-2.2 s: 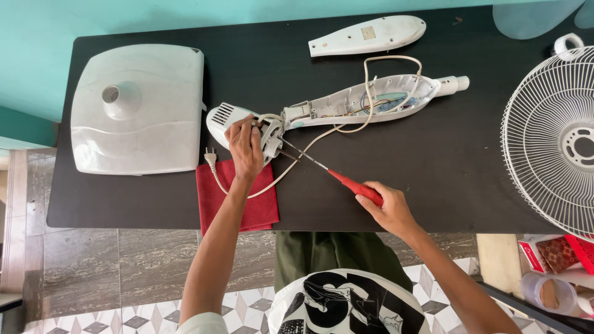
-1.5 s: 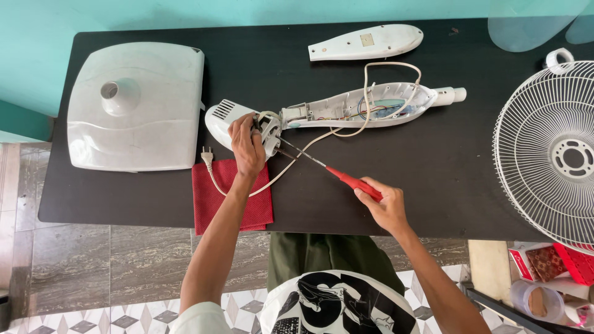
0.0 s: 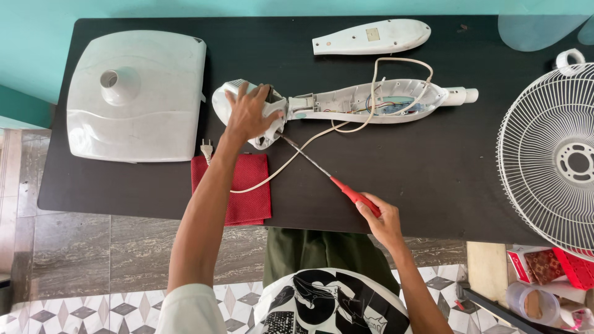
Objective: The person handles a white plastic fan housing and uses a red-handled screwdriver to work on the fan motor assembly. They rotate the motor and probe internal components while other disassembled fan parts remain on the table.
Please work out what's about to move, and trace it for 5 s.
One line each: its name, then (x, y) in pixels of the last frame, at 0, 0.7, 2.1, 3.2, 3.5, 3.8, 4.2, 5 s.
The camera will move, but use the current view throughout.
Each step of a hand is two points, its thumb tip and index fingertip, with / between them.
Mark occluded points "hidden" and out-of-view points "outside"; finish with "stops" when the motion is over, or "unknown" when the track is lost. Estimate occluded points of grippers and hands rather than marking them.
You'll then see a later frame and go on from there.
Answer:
red-handled screwdriver: (343, 187) (327, 180) (321, 181) (325, 175) stops
left hand: (282, 115)/(268, 86) (282, 106)/(275, 87) (264, 94)/(264, 86) (262, 87)/(265, 85) stops
right hand: (358, 203)/(360, 194) (346, 196)/(345, 186) (336, 200)/(340, 186) (340, 190)/(342, 178) (339, 190)/(343, 177) (343, 186)/(347, 171) (344, 185)/(344, 177) (352, 175)/(342, 186)

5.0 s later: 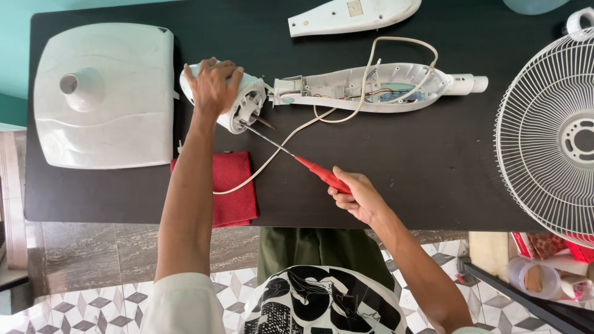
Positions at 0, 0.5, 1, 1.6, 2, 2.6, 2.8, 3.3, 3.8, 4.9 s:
white fan motor housing: (224, 96) (221, 93) (217, 95) (220, 93) (219, 96) (219, 96) (220, 98) (214, 103) (215, 107) (222, 114)
red-handled screwdriver: (309, 165) (313, 160) (309, 164) (310, 164) (312, 164) (314, 164) (315, 164) (349, 169) (351, 151) (359, 150)
left hand: (238, 69)/(237, 72) (232, 69)/(235, 68) (231, 73)/(233, 68) (232, 74)/(235, 67) (232, 74)/(235, 70) (234, 75)/(234, 70) (233, 76)/(234, 72) (220, 91)/(220, 77) (220, 96)/(216, 80) (250, 141)/(237, 102)
right hand: (337, 169)/(328, 180) (343, 178)/(338, 179) (332, 187)/(344, 174) (327, 189)/(335, 170) (330, 182)/(335, 174) (328, 179)/(333, 177) (328, 178)/(333, 175) (363, 181)/(368, 171) (363, 167)/(372, 160) (373, 169)/(386, 157)

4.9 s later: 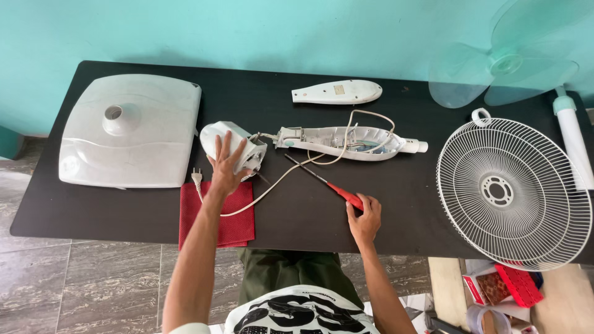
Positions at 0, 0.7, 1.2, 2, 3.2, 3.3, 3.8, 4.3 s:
white fan motor housing: (232, 148) (245, 135) stops
left hand: (250, 173)/(248, 140) (241, 164)/(266, 143) (291, 198)/(296, 179) (289, 196)/(290, 185) (291, 196)/(294, 185) (292, 197)/(294, 185) (291, 202)/(295, 188) (289, 203)/(294, 189)
right hand: (348, 203)/(358, 194) (347, 202)/(358, 191) (344, 200)/(355, 192) (356, 191)/(363, 179) (353, 190)/(358, 181) stops

